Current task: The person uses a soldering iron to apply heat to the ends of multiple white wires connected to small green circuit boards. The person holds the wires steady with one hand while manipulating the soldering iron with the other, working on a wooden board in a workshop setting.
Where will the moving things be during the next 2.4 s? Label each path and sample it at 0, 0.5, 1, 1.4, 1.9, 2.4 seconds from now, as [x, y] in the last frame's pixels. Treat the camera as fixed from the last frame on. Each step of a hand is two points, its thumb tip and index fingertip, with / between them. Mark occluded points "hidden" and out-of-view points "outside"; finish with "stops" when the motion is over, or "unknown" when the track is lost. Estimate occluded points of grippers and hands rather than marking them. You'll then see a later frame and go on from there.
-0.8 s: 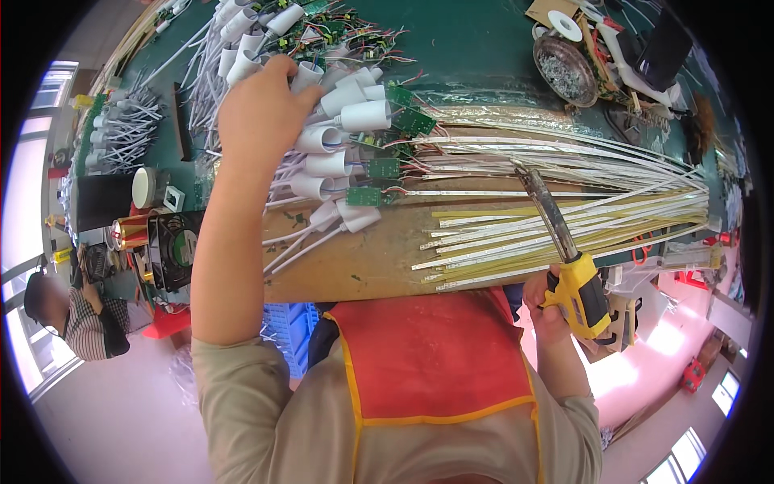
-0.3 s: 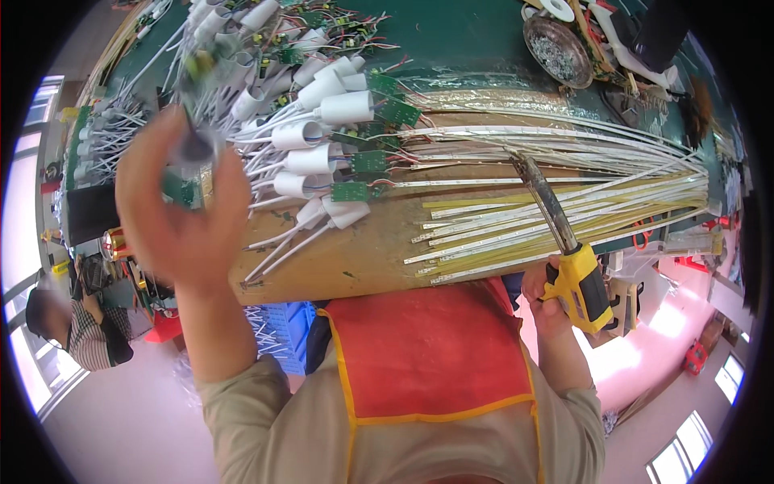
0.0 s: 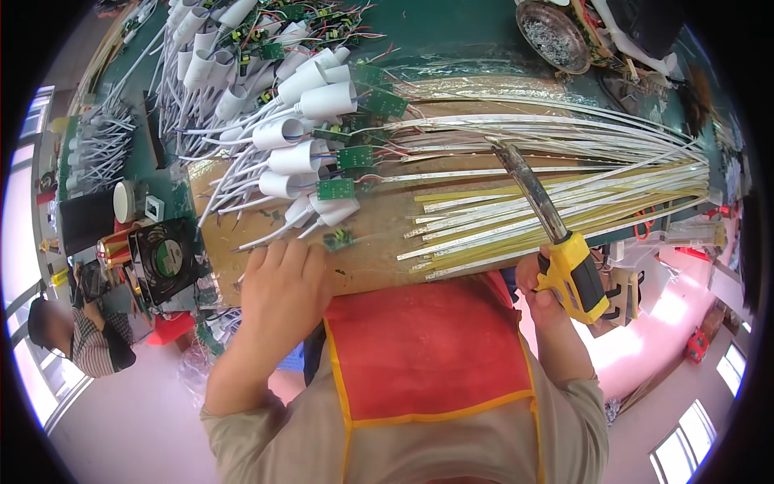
left hand: [313, 277]/[322, 247] [398, 237]/[404, 219] [411, 229]/[415, 214] [405, 226]/[417, 208] [394, 231]/[410, 209] [397, 244]/[408, 217]
right hand: [534, 296]/[534, 269] [530, 295]/[529, 278] [541, 293]/[538, 273] [533, 306]/[539, 238] [533, 309]/[531, 259] [525, 307]/[524, 284]

